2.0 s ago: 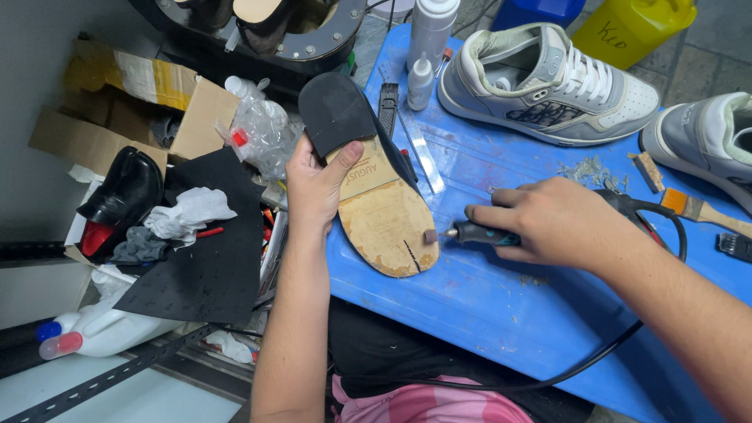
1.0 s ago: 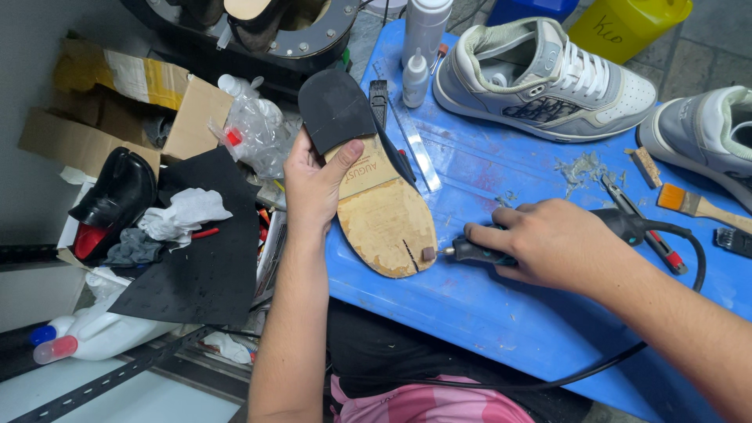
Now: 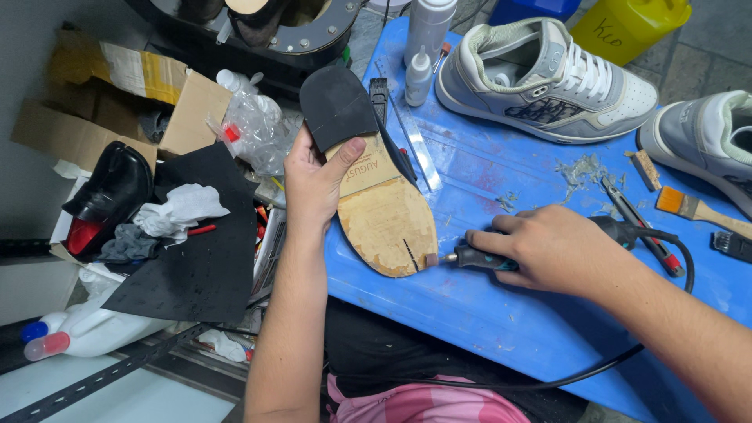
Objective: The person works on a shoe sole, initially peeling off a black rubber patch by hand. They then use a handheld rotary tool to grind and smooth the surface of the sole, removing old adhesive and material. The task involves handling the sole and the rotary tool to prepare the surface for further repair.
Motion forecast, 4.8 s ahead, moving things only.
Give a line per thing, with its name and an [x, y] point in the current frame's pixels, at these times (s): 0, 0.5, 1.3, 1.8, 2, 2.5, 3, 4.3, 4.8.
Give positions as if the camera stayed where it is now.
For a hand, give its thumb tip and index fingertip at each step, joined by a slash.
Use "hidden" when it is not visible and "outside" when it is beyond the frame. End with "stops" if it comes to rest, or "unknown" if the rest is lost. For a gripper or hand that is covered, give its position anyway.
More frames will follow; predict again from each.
right hand: [504, 282]/[466, 239] [497, 281]/[461, 238] [495, 283]/[457, 239] [496, 287]/[456, 244] [492, 284]/[455, 241] [494, 285]/[456, 242] [493, 286]/[456, 244] [493, 268]/[448, 227] [500, 279]/[452, 237]

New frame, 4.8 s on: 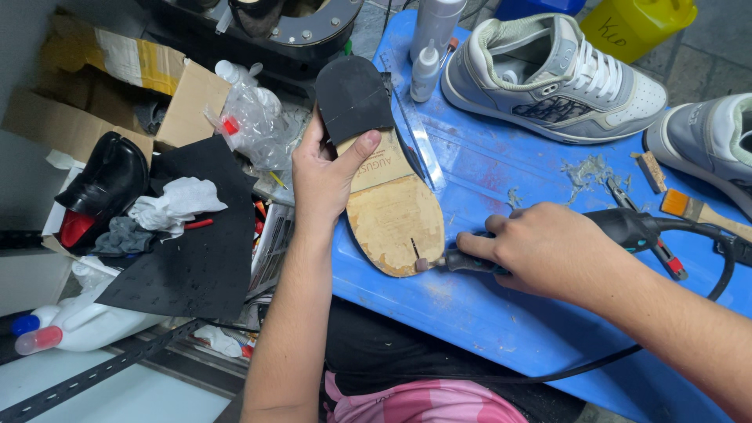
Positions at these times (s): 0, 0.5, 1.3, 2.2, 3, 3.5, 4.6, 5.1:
black shoe with tan sole: [380, 174] [380, 175] [380, 173] [381, 197] stops
teal and black rotary tool: [544, 244] [544, 252] [542, 259] [557, 275] [546, 280] [539, 281] [536, 279] [532, 283]
left hand: [376, 135]/[347, 94] [377, 137]/[345, 92] [376, 135]/[347, 93] [382, 164]/[354, 113] stops
right hand: [505, 281]/[457, 237] [504, 288]/[460, 247] [503, 295]/[464, 249] [506, 292]/[488, 243] [501, 307]/[467, 257] [493, 309]/[460, 261] [488, 306]/[460, 258] [485, 306]/[456, 260]

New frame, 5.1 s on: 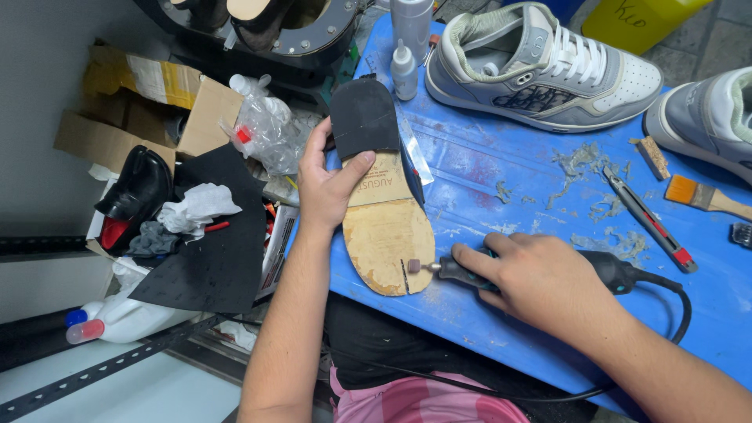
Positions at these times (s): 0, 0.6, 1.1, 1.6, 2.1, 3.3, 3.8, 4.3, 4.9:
black shoe with tan sole: [378, 192] [378, 189] [377, 189] [377, 192] [378, 193] [452, 206] [454, 204] [438, 193] [443, 188]
teal and black rotary tool: [531, 271] [535, 276] [542, 276] [540, 277] [564, 291] [665, 292] [636, 293] [603, 303] [589, 308]
left hand: [372, 154]/[347, 115] [371, 153]/[345, 116] [369, 153]/[342, 116] [368, 156]/[341, 112] [363, 157]/[342, 102] [460, 263]/[446, 150] [463, 254]/[464, 131] [449, 246]/[454, 129] [461, 242]/[458, 138]
right hand: [484, 296]/[453, 251] [488, 303]/[457, 258] [497, 307]/[460, 264] [495, 306]/[462, 258] [517, 315]/[483, 272] [619, 296]/[643, 234] [611, 285]/[602, 226] [612, 273]/[575, 226] [591, 275]/[561, 233]

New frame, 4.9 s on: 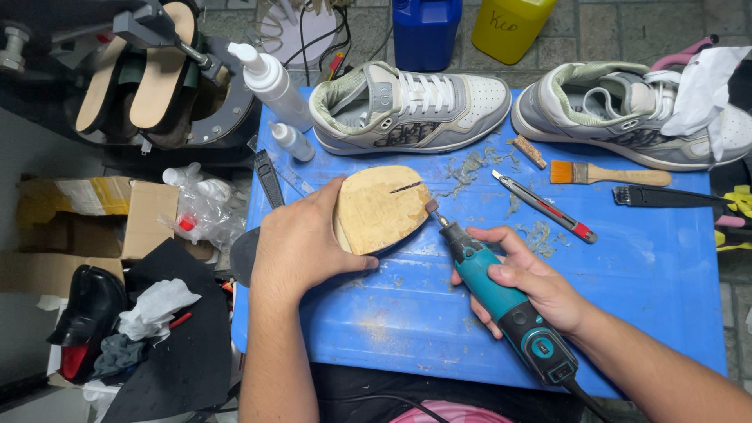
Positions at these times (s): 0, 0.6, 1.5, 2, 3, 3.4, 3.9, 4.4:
teal and black rotary tool: [503, 298] [497, 303] [487, 299] [496, 294] [492, 299] [500, 294] stops
right hand: [493, 268]/[467, 234] [481, 276]/[458, 240] [469, 266]/[449, 235] [479, 262]/[461, 230] [469, 264]/[453, 233] [481, 260]/[463, 229] [475, 267]/[458, 235] [480, 267]/[462, 234]

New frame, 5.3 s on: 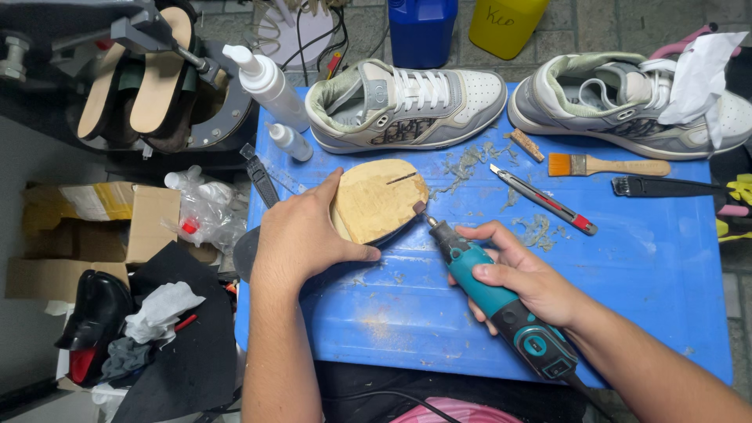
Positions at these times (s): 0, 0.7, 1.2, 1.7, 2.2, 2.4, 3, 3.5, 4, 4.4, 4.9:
teal and black rotary tool: [498, 298] [498, 295] [499, 284] [490, 296] [503, 285] [506, 284] [497, 302] [501, 292] [498, 301] stops
right hand: [477, 266]/[457, 233] [476, 263]/[455, 230] [478, 252]/[460, 222] [467, 264]/[447, 233] [480, 253]/[462, 222] [485, 251]/[466, 221] [477, 271]/[456, 237] [478, 262]/[460, 230] [476, 270]/[457, 235] stops

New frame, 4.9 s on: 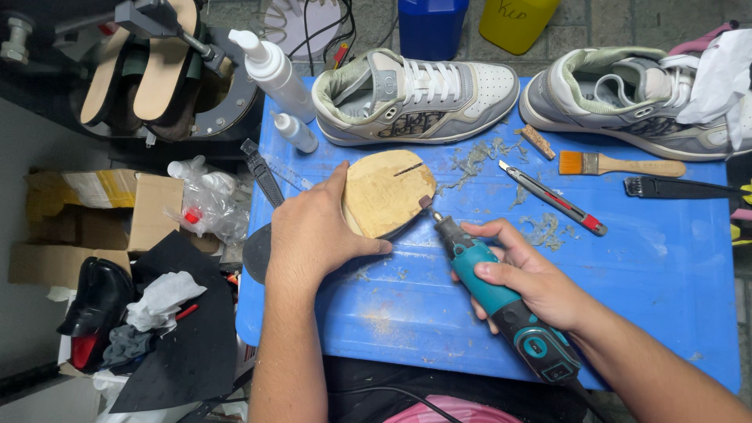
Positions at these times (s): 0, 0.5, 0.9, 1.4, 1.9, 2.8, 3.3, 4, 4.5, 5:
left hand: [387, 258]/[340, 161] [390, 258]/[340, 162] [390, 257]/[340, 164] [395, 257]/[341, 162] [393, 258]/[342, 161] [391, 257]/[339, 161] [398, 256]/[337, 160] [360, 273]/[327, 202] [366, 263]/[336, 203] [367, 260]/[331, 200]
right hand: [477, 268]/[459, 234] [474, 272]/[455, 236] [474, 271]/[455, 237] [476, 270]/[456, 237] [486, 264]/[466, 228] [478, 267]/[461, 234] [481, 273]/[462, 235] [496, 264]/[472, 222] [487, 273]/[464, 230] [485, 277]/[464, 233]

